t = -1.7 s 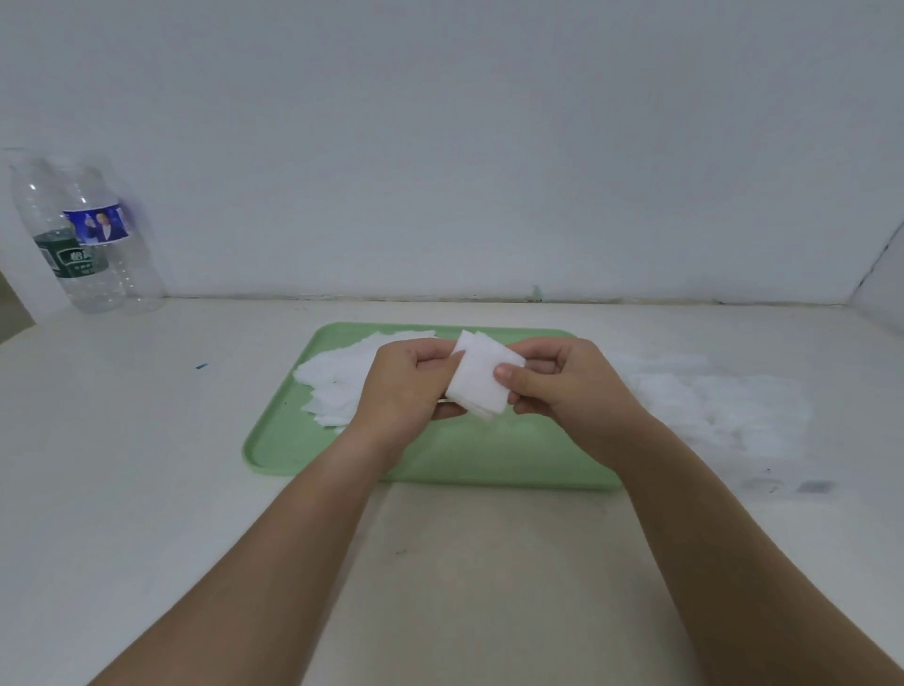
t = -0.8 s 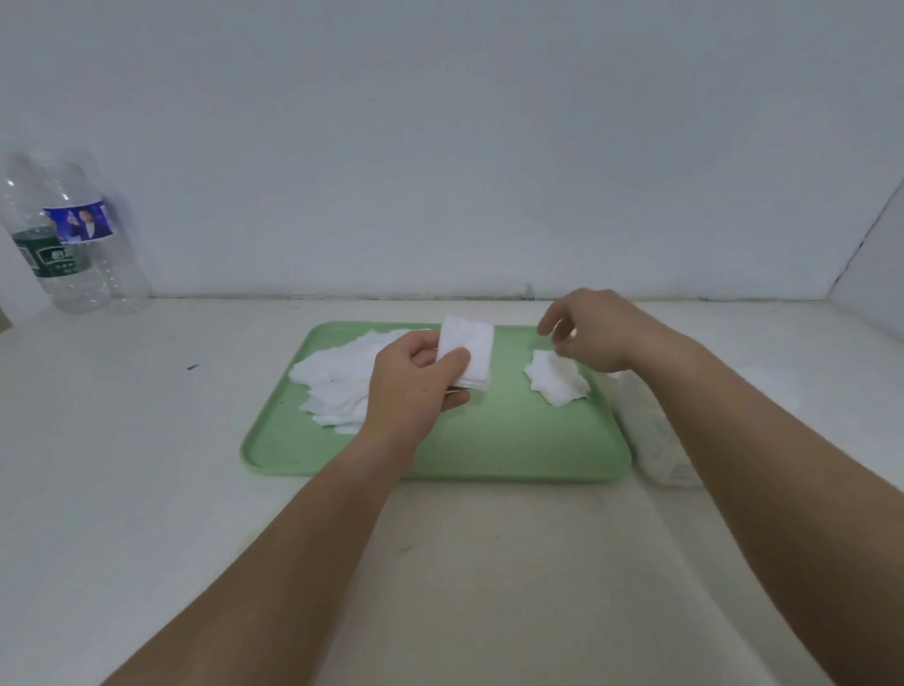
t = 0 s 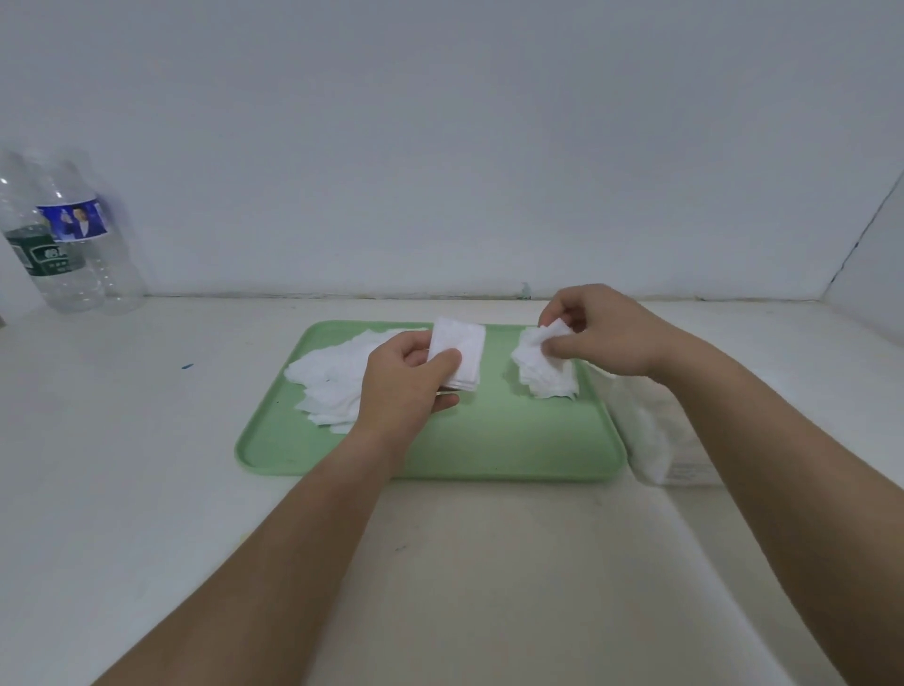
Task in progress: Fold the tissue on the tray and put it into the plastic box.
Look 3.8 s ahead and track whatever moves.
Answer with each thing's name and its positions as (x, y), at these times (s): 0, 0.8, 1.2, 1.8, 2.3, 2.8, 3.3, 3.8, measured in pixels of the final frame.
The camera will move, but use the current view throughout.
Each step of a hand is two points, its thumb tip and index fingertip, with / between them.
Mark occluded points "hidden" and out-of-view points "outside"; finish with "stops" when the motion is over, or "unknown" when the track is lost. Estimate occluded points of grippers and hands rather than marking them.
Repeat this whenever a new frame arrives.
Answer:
stack of folded white tissues: (458, 354) (486, 387) (486, 391) (503, 373) (499, 378) (498, 388) (460, 352) (455, 352)
small bunch of white tissues: (542, 354) (510, 365) (510, 372) (534, 343) (526, 374) hidden hidden hidden
white tissue square: hidden hidden hidden hidden hidden hidden (550, 378) (528, 366)
left hand: (453, 353)/(452, 343) (489, 375)/(495, 362) (481, 370)/(509, 370) (487, 374)/(503, 355) (489, 381)/(510, 361) (501, 359)/(503, 370) (462, 346)/(454, 337) (461, 347)/(454, 340)
right hand: (546, 347)/(540, 332) (519, 362)/(525, 354) (516, 370)/(524, 345) (552, 338)/(547, 338) (537, 357)/(534, 355) (500, 369)/(519, 370) (560, 369)/(536, 340) (539, 364)/(540, 358)

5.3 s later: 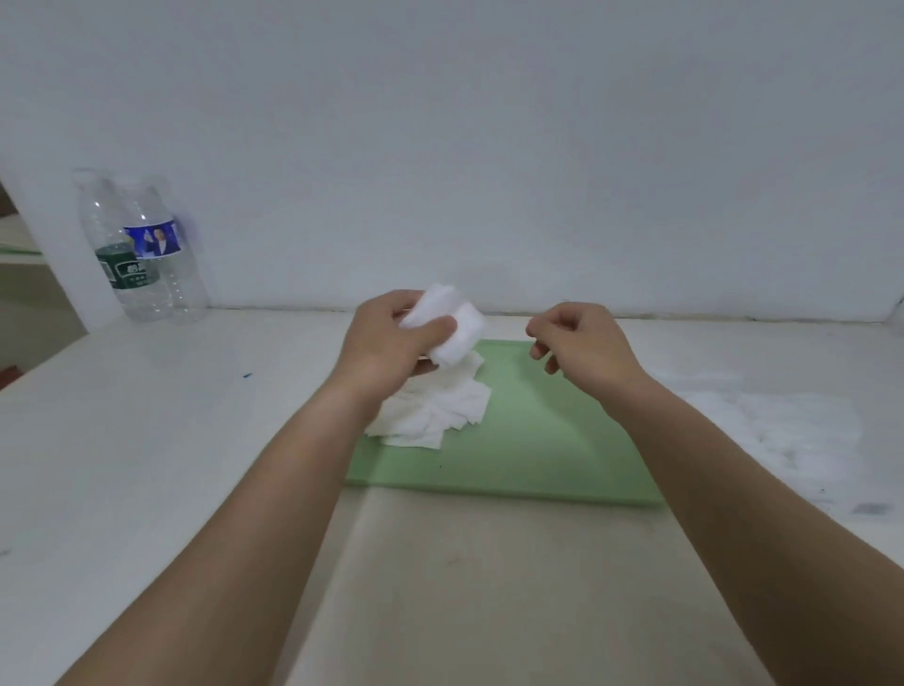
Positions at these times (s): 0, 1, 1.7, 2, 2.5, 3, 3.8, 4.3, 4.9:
stack of folded white tissues: (446, 322) (408, 343) (413, 344) (422, 343) (422, 343) (446, 355) (455, 365) (373, 334) (389, 340)
white tissue square: hidden (497, 325) (453, 356) (454, 364) (462, 381) (478, 377) hidden hidden hidden
left hand: (450, 317)/(442, 298) (407, 341)/(400, 328) (424, 353)/(419, 338) (421, 355)/(432, 343) (415, 340)/(420, 341) (461, 360)/(455, 349) (470, 370)/(452, 341) (374, 333)/(367, 326) (390, 339)/(382, 328)
right hand: (533, 322)/(531, 334) (511, 339)/(505, 340) (461, 378)/(450, 369) (460, 386)/(455, 378) (456, 388)/(461, 384) (478, 374)/(483, 381) (464, 361)/(504, 398) (486, 389)/(477, 385) (470, 386)/(462, 386)

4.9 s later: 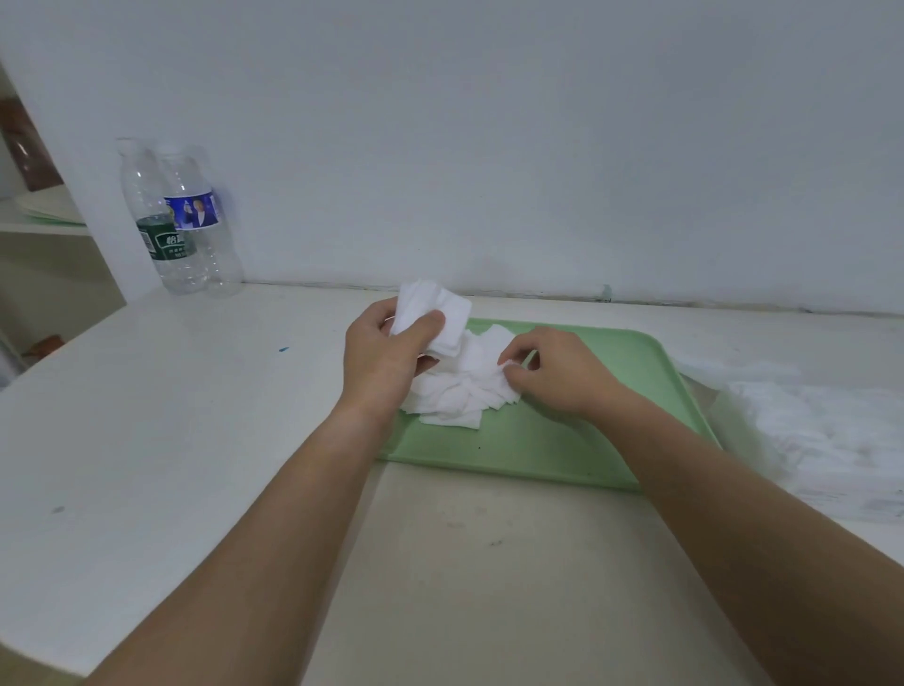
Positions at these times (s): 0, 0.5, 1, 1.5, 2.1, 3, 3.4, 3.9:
stack of folded white tissues: (432, 317) (439, 322) (472, 327) (501, 338) (577, 370) outside outside outside
white tissue square: (489, 356) (531, 333) (505, 339) hidden hidden hidden hidden hidden
left hand: (433, 315)/(424, 304) (442, 321)/(428, 308) (484, 344)/(474, 320) (476, 324)/(490, 324) (581, 389)/(570, 327) outside outside outside
right hand: (510, 368)/(502, 368) (555, 332)/(547, 334) (522, 332)/(516, 329) (529, 329)/(532, 330) (579, 378)/(561, 334) outside outside outside

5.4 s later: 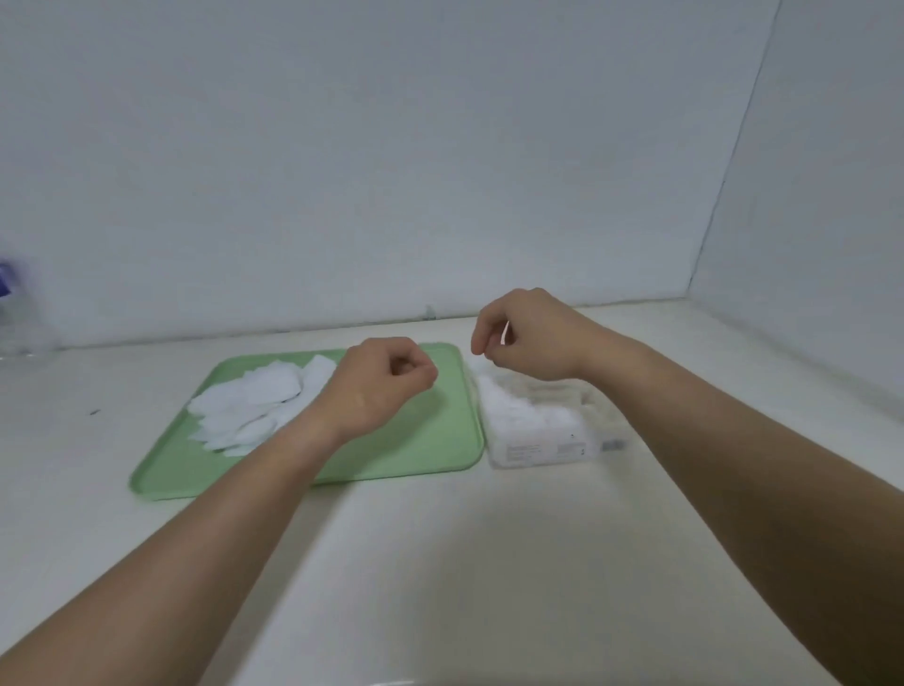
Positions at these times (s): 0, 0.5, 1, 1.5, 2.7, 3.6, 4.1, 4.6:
stack of folded white tissues: hidden hidden (262, 385) (253, 359) (230, 373) (160, 352) (172, 354) (195, 364)
white tissue square: hidden hidden hidden hidden hidden hidden (224, 420) (241, 363)
left hand: (431, 373)/(430, 381) (242, 361)/(245, 355) (206, 360)/(211, 356) (221, 346)/(217, 333) (227, 373)/(227, 363) (153, 352)/(144, 350) (162, 355)/(155, 351) (194, 370)/(196, 359)
right hand: (497, 342)/(473, 353) (322, 371)/(309, 376) (268, 386)/(285, 365) (264, 352)/(267, 323) (253, 352)/(258, 334) (249, 387)/(236, 384) (239, 409)/(239, 404) (250, 348)/(233, 348)

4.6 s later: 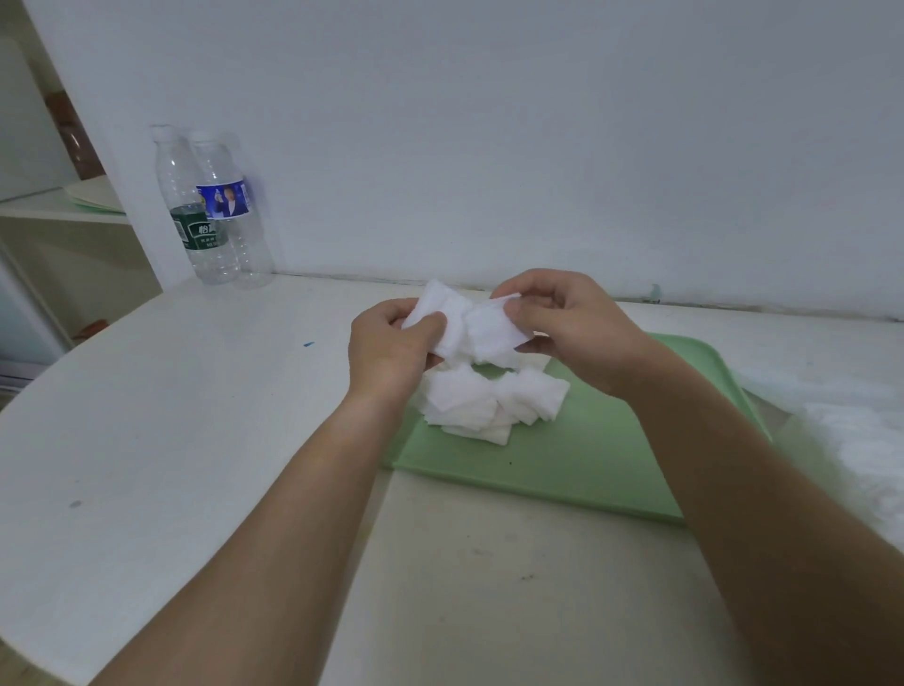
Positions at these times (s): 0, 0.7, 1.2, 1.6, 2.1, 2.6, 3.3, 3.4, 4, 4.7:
stack of folded white tissues: (438, 317) (481, 334) (465, 329) (466, 332) (465, 330) (465, 334) (498, 336) (498, 340) (550, 344) outside
white tissue square: hidden hidden (528, 394) (526, 394) (549, 358) (527, 322) (504, 331) (504, 334) hidden hidden
left hand: (437, 324)/(439, 312) (464, 311)/(491, 324) (464, 328)/(463, 315) (464, 329)/(464, 316) (464, 328)/(461, 314) (465, 332)/(465, 319) (486, 334)/(504, 324) (480, 331)/(504, 329) (538, 357)/(536, 321) outside
right hand: (508, 310)/(493, 307) (490, 312)/(507, 295) (527, 398)/(533, 376) (543, 396)/(532, 369) (577, 349)/(568, 331) (536, 320)/(532, 309) (513, 334)/(523, 303) (513, 337)/(523, 304) (549, 347)/(550, 327) outside

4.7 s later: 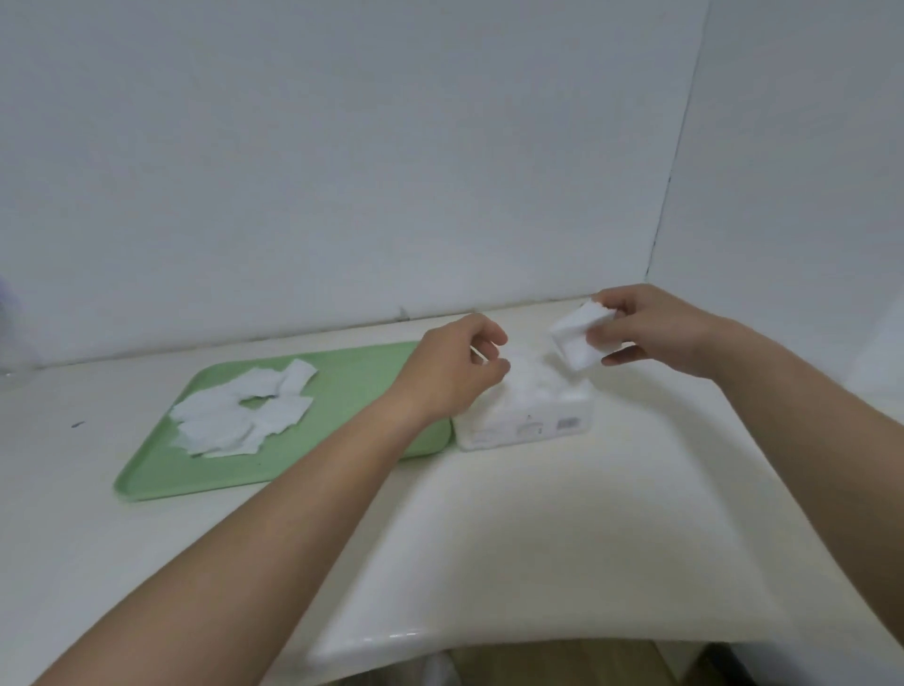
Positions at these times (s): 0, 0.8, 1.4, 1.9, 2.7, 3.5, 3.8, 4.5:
stack of folded white tissues: (583, 335) (595, 360) (573, 379) (562, 393) hidden hidden hidden hidden
white tissue square: hidden hidden hidden hidden hidden (280, 411) (283, 417) (289, 381)
left hand: (503, 363)/(503, 345) (568, 395)/(545, 360) (547, 379)/(539, 367) (545, 382)/(542, 367) (399, 357)/(401, 355) (226, 364)/(238, 354) (215, 366)/(227, 358) (271, 407)/(269, 383)
right hand: (593, 340)/(576, 330) (608, 374)/(589, 361) (596, 368)/(576, 373) (561, 396)/(577, 403) (469, 358)/(454, 363) (272, 419)/(301, 400) (283, 424)/(295, 388) (295, 385)/(289, 385)

